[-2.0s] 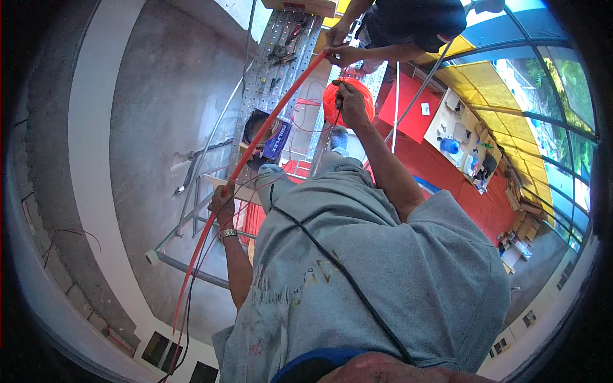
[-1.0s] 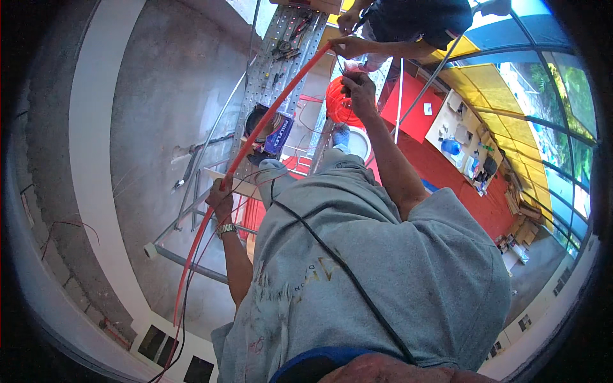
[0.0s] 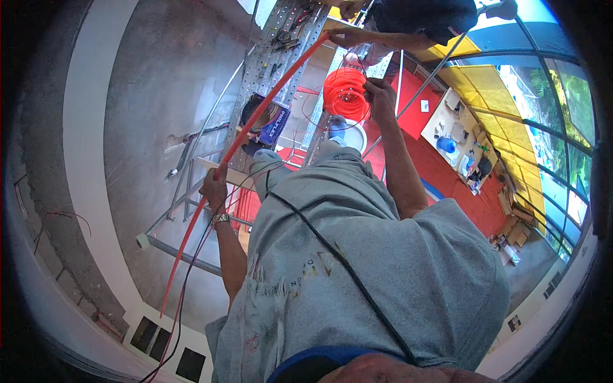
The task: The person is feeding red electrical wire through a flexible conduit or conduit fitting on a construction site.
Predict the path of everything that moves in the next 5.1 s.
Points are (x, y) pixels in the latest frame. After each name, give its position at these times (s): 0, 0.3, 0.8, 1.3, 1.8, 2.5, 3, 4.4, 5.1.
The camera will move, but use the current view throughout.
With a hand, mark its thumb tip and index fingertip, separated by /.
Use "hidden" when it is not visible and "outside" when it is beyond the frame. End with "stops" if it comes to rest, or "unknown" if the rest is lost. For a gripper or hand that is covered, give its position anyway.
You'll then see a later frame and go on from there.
orange flexible conduit length: (241, 135) (242, 132) (241, 132) (241, 133) (242, 135) (225, 155) (221, 155) (223, 142) (197, 138)
red and black electrical wires: (251, 175) (252, 174) (252, 175) (252, 175) (253, 177) (246, 183) (246, 192) (249, 188) (246, 194)
left hand: (225, 163)/(221, 173) (224, 159)/(220, 172) (225, 160)/(221, 172) (224, 159)/(220, 172) (225, 161)/(219, 174) (226, 156)/(219, 166) (219, 160)/(212, 168) (219, 152)/(213, 159) (195, 148)/(190, 153)
right hand: (367, 80)/(368, 77) (376, 82)/(376, 80) (373, 81)/(373, 79) (373, 80)/(373, 77) (372, 80)/(372, 77) (367, 83)/(366, 74) (362, 78)/(360, 76) (405, 64)/(403, 55) (399, 59)/(396, 48)

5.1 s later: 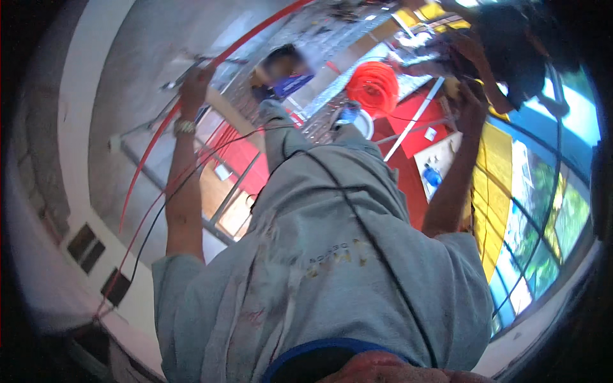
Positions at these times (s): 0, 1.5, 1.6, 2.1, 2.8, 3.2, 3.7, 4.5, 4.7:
orange flexible conduit length: (222, 56) (239, 48) (239, 48) (238, 43) (253, 53) (249, 47) (209, 64) (203, 56) (221, 49)
red and black electrical wires: (247, 135) (263, 122) (264, 122) (264, 124) (267, 125) (259, 125) (239, 130) (241, 122) (248, 126)
left hand: (216, 66)/(207, 69) (215, 69)/(208, 75) (213, 69)/(207, 75) (212, 66)/(206, 72) (224, 74)/(217, 78) (217, 73)/(210, 78) (201, 72)/(196, 79) (202, 60)/(195, 69) (215, 56)/(207, 65)
right hand: (460, 91)/(462, 81) (463, 54)/(463, 48) (462, 54)/(462, 49) (479, 67)/(479, 62) (474, 64)/(473, 64) (479, 64)/(480, 64) (460, 57)/(457, 58) (467, 61)/(468, 56) (473, 66)/(472, 60)

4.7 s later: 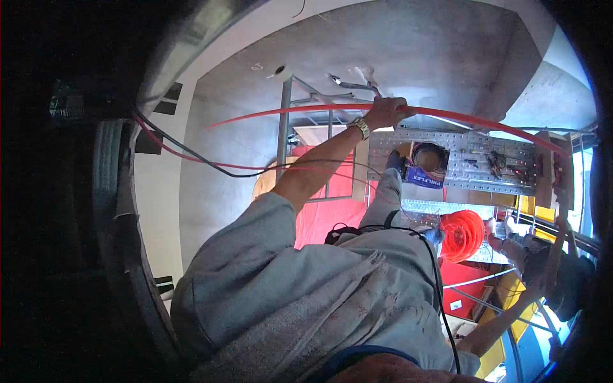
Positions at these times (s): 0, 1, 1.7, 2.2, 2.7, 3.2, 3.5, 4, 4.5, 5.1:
orange flexible conduit length: (421, 111) (430, 114) (428, 120) (424, 127) (424, 120) (424, 119) (425, 120) (426, 123) (418, 127) (425, 129)
red and black electrical wires: (370, 170) (395, 180) (391, 184) (390, 184) (390, 183) (391, 183) (392, 184) (390, 182) (370, 171) (387, 183)
left hand: (416, 113)/(402, 110) (400, 111)/(391, 110) (401, 117)/(391, 115) (397, 124)/(387, 121) (398, 117)/(389, 115) (398, 116)/(388, 114) (400, 118)/(388, 117) (401, 121)/(391, 118) (404, 126)/(392, 121) (404, 126)/(390, 124)
right hand: (540, 266)/(542, 262) (544, 250)/(546, 247) (539, 253)/(539, 251) (535, 245)/(537, 243) (536, 249)/(532, 248) (536, 246)/(537, 244) (537, 244)/(536, 242) (535, 243)/(535, 240) stops

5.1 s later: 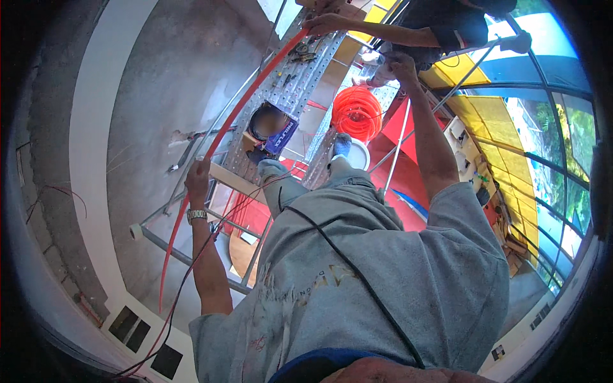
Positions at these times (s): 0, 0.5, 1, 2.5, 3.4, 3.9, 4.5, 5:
left hand: (208, 156)/(204, 165) (208, 158)/(203, 167) (206, 156)/(202, 164) (205, 161)/(201, 169) (204, 160)/(201, 167) (203, 162)/(199, 173) (202, 165)/(198, 174) (201, 167)/(197, 177)
right hand: (388, 55)/(385, 54) (387, 58)/(383, 54) (385, 65)/(381, 60) (380, 68)/(377, 63) (377, 51)/(374, 49) (374, 37)/(373, 34) (361, 27)/(360, 20) (354, 18)/(354, 14)

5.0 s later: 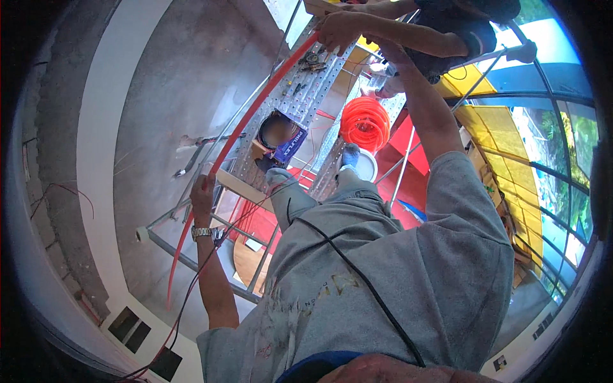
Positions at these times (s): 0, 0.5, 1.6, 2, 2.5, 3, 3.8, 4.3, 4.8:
orange flexible conduit length: (228, 146) (229, 146) (240, 144) (245, 140) (243, 142) (245, 145) (242, 145) (239, 145) (239, 149)
red and black electrical wires: (264, 199) (261, 195) (271, 197) (270, 187) (269, 192) (271, 184) (271, 196) stops
left hand: (212, 173)/(208, 182) (213, 172)/(207, 183) (216, 179)/(214, 192) (219, 174)/(217, 186) (218, 176)/(218, 187) (220, 180)/(218, 192) (217, 181)/(215, 195) stops
right hand: (368, 30)/(367, 26) (366, 30)/(365, 22) (360, 26)/(351, 16) (356, 34)/(352, 32) (358, 30)/(353, 26) (359, 29)/(349, 21) (355, 35)/(351, 25) (369, 36)/(370, 23) (359, 40)/(354, 26)

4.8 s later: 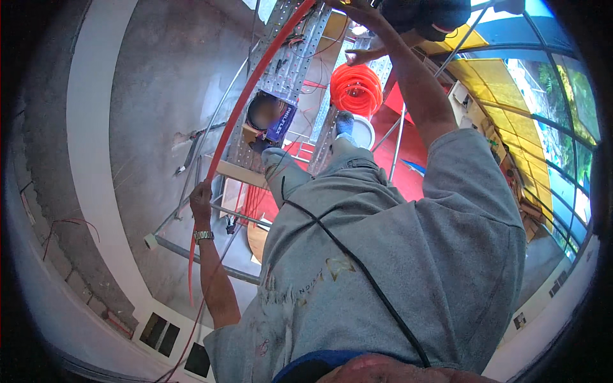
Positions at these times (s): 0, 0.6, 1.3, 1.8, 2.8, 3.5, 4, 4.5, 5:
orange flexible conduit length: (223, 141) (228, 137) (218, 141) (219, 148) (211, 170) (209, 182) (207, 187) (220, 159) (252, 103)
red and black electrical wires: (262, 186) (234, 185) stops
left hand: (206, 178)/(207, 193) (208, 178)/(210, 186) (208, 174)/(208, 183) (207, 173)/(206, 181) (210, 174)/(210, 183) (196, 231)/(192, 240) (228, 252)/(222, 267) (234, 255)/(220, 266) (232, 256)/(222, 267)
right hand: (324, 5)/outside (282, 47)/(285, 57) unknown

